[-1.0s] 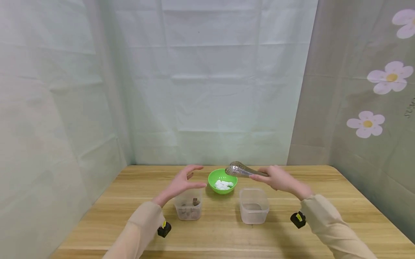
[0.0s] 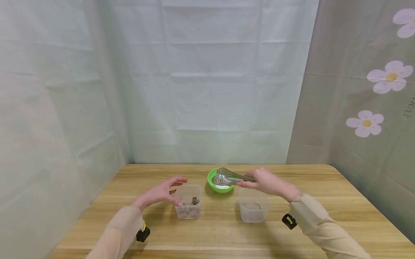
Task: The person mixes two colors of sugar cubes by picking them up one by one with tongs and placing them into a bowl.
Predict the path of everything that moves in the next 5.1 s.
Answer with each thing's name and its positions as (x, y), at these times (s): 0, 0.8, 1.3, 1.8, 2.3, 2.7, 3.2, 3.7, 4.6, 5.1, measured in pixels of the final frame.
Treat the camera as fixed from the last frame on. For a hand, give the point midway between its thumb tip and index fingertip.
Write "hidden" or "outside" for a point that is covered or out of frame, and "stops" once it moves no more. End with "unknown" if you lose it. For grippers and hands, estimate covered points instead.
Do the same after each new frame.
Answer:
metal tongs: (230, 178) (217, 183) (202, 190) (197, 193) (195, 195) (194, 195) (193, 193) (195, 190) (211, 175) (229, 172)
brown sugar cube: (195, 199) (195, 199) (195, 199) hidden hidden hidden hidden hidden hidden (220, 177)
right hand: (237, 186) (221, 190) (206, 191) (200, 191) (196, 192) (195, 191) (195, 192) (201, 193) (217, 180) (232, 177)

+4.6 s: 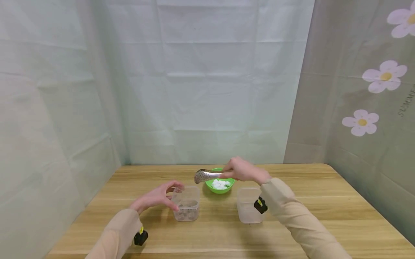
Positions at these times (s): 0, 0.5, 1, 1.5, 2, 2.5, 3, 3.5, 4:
metal tongs: (208, 176) (227, 172) (228, 172) (227, 171) (208, 178) (193, 191) (192, 197) stops
right hand: (215, 180) (230, 177) (232, 178) (232, 177) (217, 183) (201, 192) (196, 194) (194, 197) (193, 197)

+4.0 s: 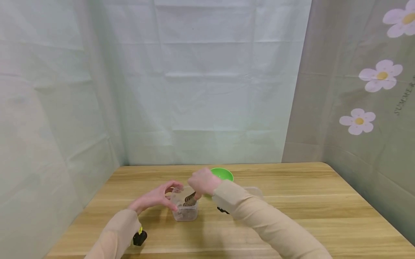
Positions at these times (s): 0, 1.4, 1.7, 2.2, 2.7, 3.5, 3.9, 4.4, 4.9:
metal tongs: (191, 199) (195, 187) (208, 177) (226, 171) (227, 171) (206, 182) (193, 192) (187, 198) (186, 198)
brown sugar cube: hidden (186, 194) (198, 182) (216, 176) hidden hidden hidden hidden hidden
right hand: (191, 196) (206, 185) (215, 181) (233, 175) (235, 174) (216, 185) (201, 195) (193, 200) (190, 198)

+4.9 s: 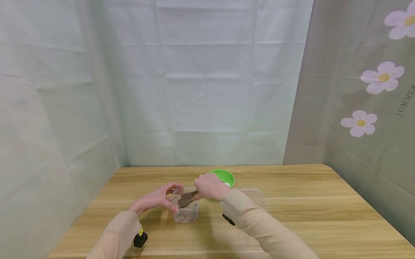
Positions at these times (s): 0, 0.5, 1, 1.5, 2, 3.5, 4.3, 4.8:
metal tongs: (187, 199) (186, 201) (187, 199) (199, 187) (226, 177) (214, 183) (192, 200) (192, 204)
brown sugar cube: hidden hidden hidden (187, 192) (214, 179) hidden hidden hidden
right hand: (190, 198) (189, 201) (192, 199) (209, 190) (233, 184) (223, 190) (200, 201) (195, 204)

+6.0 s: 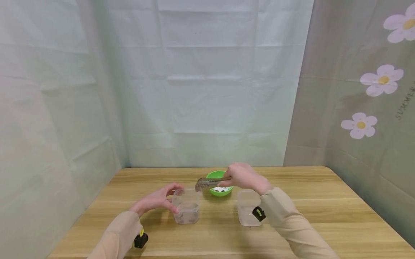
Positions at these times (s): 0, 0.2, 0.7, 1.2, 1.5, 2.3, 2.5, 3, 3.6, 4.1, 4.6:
metal tongs: (209, 183) (222, 181) (233, 181) (234, 180) (229, 181) (198, 193) (192, 200) (188, 202) (187, 202) (188, 203) (193, 197)
brown sugar cube: (198, 189) (211, 185) (223, 186) hidden hidden hidden hidden hidden hidden hidden hidden
right hand: (217, 189) (231, 186) (240, 187) (242, 184) (235, 187) (209, 195) (200, 201) (193, 204) (192, 203) (192, 204) (201, 198)

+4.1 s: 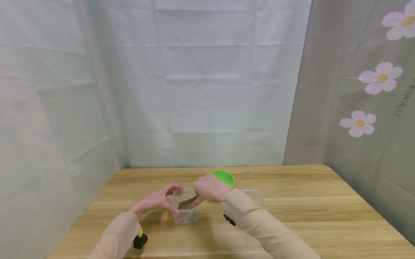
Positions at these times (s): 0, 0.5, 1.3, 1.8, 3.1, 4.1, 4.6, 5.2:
metal tongs: (187, 204) (192, 197) (225, 179) (230, 180) (205, 188) (186, 202) stops
brown sugar cube: hidden (182, 204) (215, 183) (219, 184) hidden hidden hidden hidden
right hand: (191, 204) (199, 198) (231, 185) (236, 186) (214, 193) (190, 204) stops

